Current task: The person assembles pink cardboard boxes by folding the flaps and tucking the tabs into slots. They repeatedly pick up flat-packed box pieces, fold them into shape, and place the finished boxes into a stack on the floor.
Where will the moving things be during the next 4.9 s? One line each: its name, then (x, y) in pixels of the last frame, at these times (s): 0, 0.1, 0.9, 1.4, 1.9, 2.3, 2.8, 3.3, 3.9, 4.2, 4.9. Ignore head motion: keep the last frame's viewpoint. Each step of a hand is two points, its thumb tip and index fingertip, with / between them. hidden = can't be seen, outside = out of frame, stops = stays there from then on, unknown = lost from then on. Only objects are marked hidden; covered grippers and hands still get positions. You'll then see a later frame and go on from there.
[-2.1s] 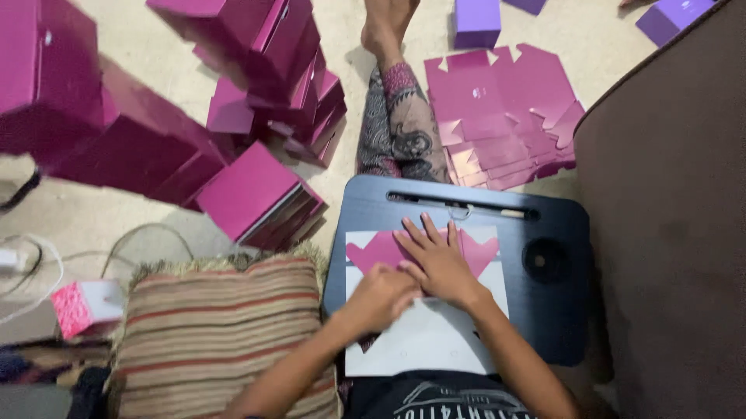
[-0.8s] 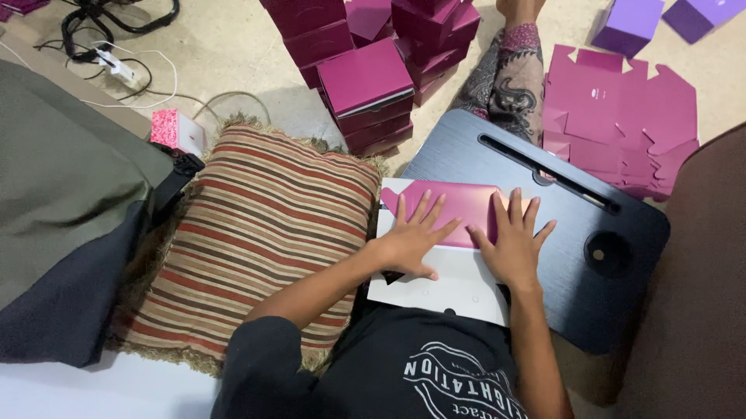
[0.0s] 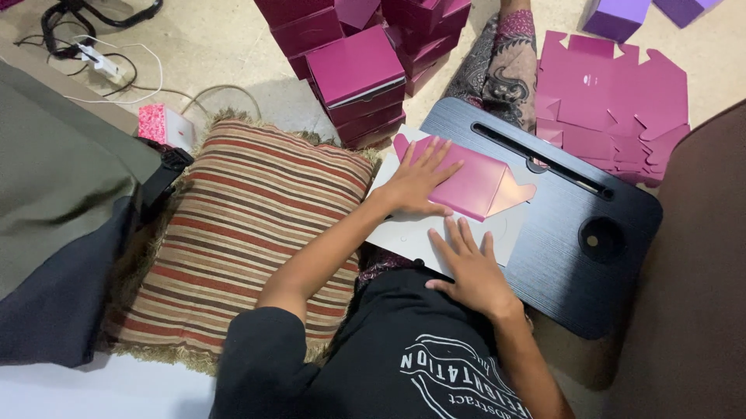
pink cardboard box with white inside: (452, 204) (452, 202) (453, 220) (453, 215) (459, 206) (467, 212) (470, 210) (471, 222) (477, 204) (475, 192) (479, 181)
left hand: (454, 218)/(461, 164) (452, 215)/(460, 161) (440, 226)/(455, 168) (410, 159)/(431, 143) (417, 153)/(424, 154) (408, 222)/(427, 208) (410, 231)/(416, 222) (418, 234)/(423, 227) (444, 233)/(470, 178) (442, 299)/(476, 234) (454, 236)/(457, 226)
right hand: (427, 288)/(430, 234) (425, 284)/(431, 230) (471, 283)/(437, 262) (471, 275)/(446, 254) (449, 261)/(447, 235) (432, 305)/(430, 282) (422, 189)/(429, 153) (514, 202)/(534, 173) (528, 233)/(537, 201) (514, 232)/(519, 204) (536, 221)/(536, 209)

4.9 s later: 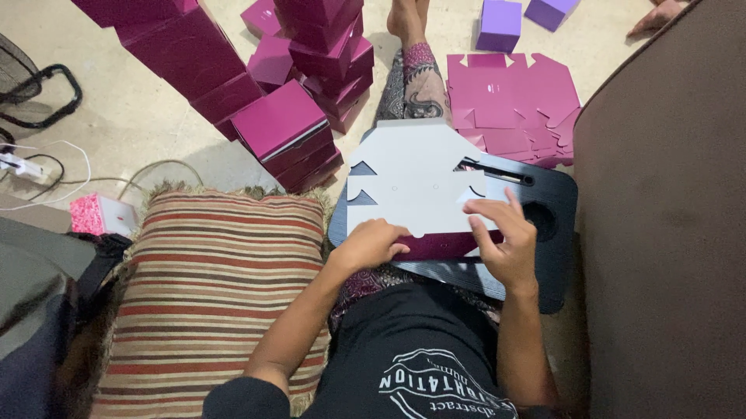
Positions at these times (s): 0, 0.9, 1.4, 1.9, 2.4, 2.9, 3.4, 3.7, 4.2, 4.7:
pink cardboard box with white inside: (414, 196) (414, 176) (414, 188) (396, 216) (396, 221) (393, 228) (391, 224) (390, 226) (384, 228) (385, 241)
left hand: (409, 251)/(410, 241) (416, 232)/(414, 200) (422, 259)/(442, 243) (426, 278)/(445, 240) (443, 282)/(446, 239) (424, 210)/(442, 168) (433, 192)/(437, 169) (408, 213)/(417, 206) (385, 216)/(381, 158) (380, 206)/(385, 158)
right hand: (467, 218)/(463, 208) (460, 221)/(491, 178) (479, 206)/(495, 217) (483, 209)/(502, 195) (479, 194)/(474, 174) (447, 236)/(443, 209) (447, 206)/(451, 199) (421, 220)/(428, 199) (402, 229)/(407, 193) (398, 229)/(398, 195)

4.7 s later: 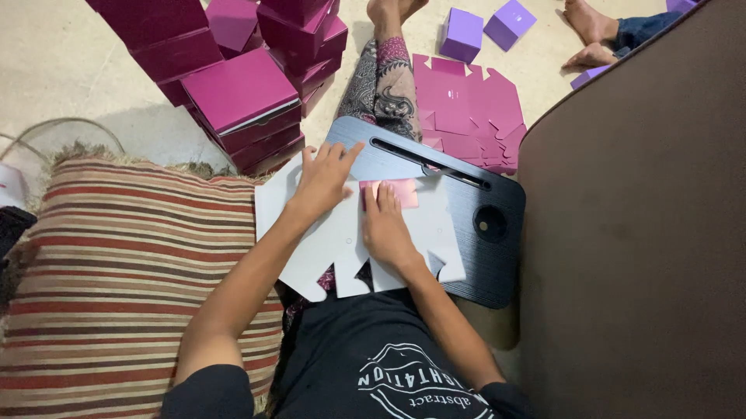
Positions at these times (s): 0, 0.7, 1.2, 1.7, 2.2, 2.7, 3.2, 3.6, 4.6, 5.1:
pink cardboard box with white inside: (353, 233) (380, 233) (385, 227) (401, 237) (407, 237) (409, 235) (396, 207) (395, 204) (396, 210) (379, 206)
left hand: (351, 196)/(362, 147) (338, 210)/(364, 191) (331, 203)/(311, 177) (344, 265)/(360, 227) (364, 264)/(365, 231) (354, 269)/(367, 219) (339, 233)/(345, 200) (336, 236)/(346, 202) (337, 243)/(349, 207) (308, 238)/(325, 190)
right hand: (368, 221)/(371, 187) (362, 210)/(371, 187) (365, 216)/(345, 195) (368, 219)/(394, 175) (370, 229)/(367, 201) (367, 265)/(370, 203) (386, 301)/(365, 235) (389, 297)/(378, 223) (383, 233)/(414, 184) (416, 290)/(406, 219)

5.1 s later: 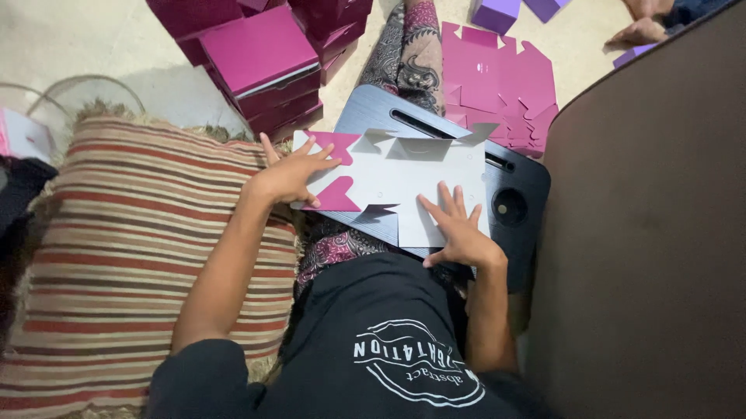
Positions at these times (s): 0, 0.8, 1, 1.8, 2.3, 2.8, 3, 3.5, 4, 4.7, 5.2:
left hand: (320, 209)/(339, 161) (317, 213)/(340, 162) (318, 213)/(340, 164) (306, 195)/(327, 155) (311, 198)/(333, 160) (335, 178)/(352, 149) (415, 217)/(428, 176) (425, 199)/(431, 192) (427, 211)/(436, 205) (418, 227)/(421, 215) (408, 180)/(414, 175)
right hand: (425, 269)/(420, 196) (416, 193)/(422, 170) (410, 211)/(426, 172) (481, 249)/(485, 191) (461, 221)/(464, 217) (464, 220)/(474, 199) (472, 209)/(481, 205) (475, 200)/(478, 199) (458, 208)/(458, 204) (450, 202)/(460, 206) (447, 203)/(454, 214)

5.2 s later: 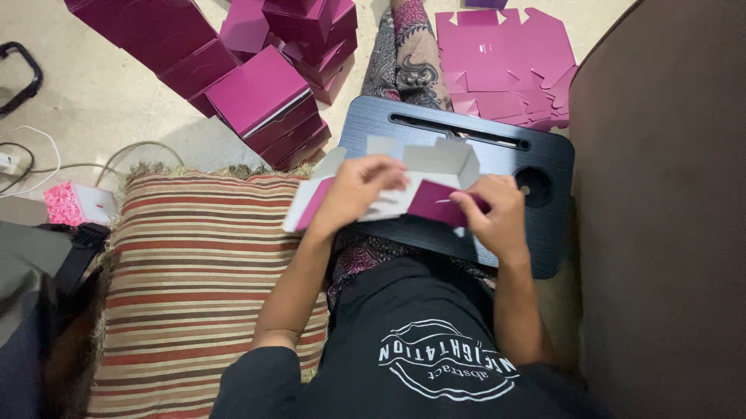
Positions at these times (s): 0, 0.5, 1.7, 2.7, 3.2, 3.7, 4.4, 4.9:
pink cardboard box with white inside: (402, 189) (415, 161) (418, 175) (440, 166) (435, 144) (401, 143) (396, 151) (425, 154)
left hand: (400, 179)/(407, 174) (406, 178)/(374, 130) (427, 216)/(432, 161) (434, 205)/(440, 183) (438, 209)/(449, 187) (395, 179)/(397, 158) (424, 209)/(422, 197) (419, 212)/(429, 193)
right hand: (450, 194)/(460, 204) (483, 174)/(484, 196) (452, 192)/(463, 202) (438, 202)/(452, 208) (445, 183)/(450, 194) (392, 229)/(394, 187) (438, 201)/(429, 179) (443, 185)/(449, 177)

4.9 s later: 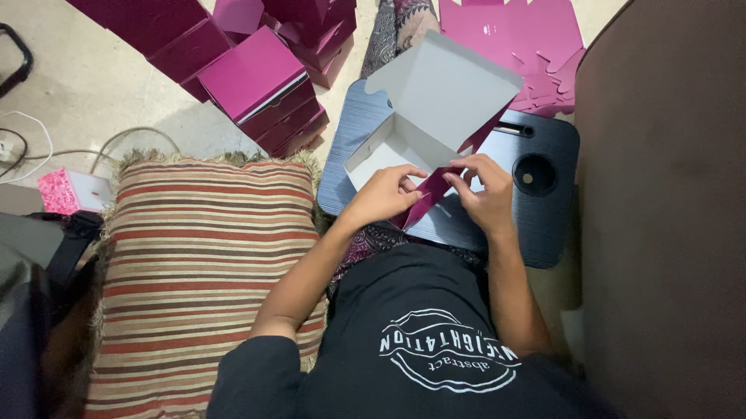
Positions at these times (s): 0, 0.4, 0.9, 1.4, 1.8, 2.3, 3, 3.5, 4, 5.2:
pink cardboard box with white inside: (425, 140) (418, 141) (404, 142) (457, 142) (455, 134) (429, 186) (435, 205) (441, 213) (425, 199) (437, 175)
left hand: (419, 200)/(429, 180) (421, 203)/(428, 183) (410, 191)/(421, 170) (430, 180)/(419, 163) (441, 193)/(450, 174) (388, 148)/(369, 124) (412, 179)/(408, 172) (427, 200)/(433, 203) (398, 179)/(408, 162) (398, 163)/(404, 163)
right hand: (443, 172)/(449, 163) (433, 178)/(436, 170) (423, 188)/(420, 186) (462, 176)/(466, 159) (458, 176)/(460, 164) (453, 194)/(466, 195) (491, 173)/(486, 188) (448, 206)/(458, 199) (489, 181)/(482, 173) (478, 172)/(480, 163)

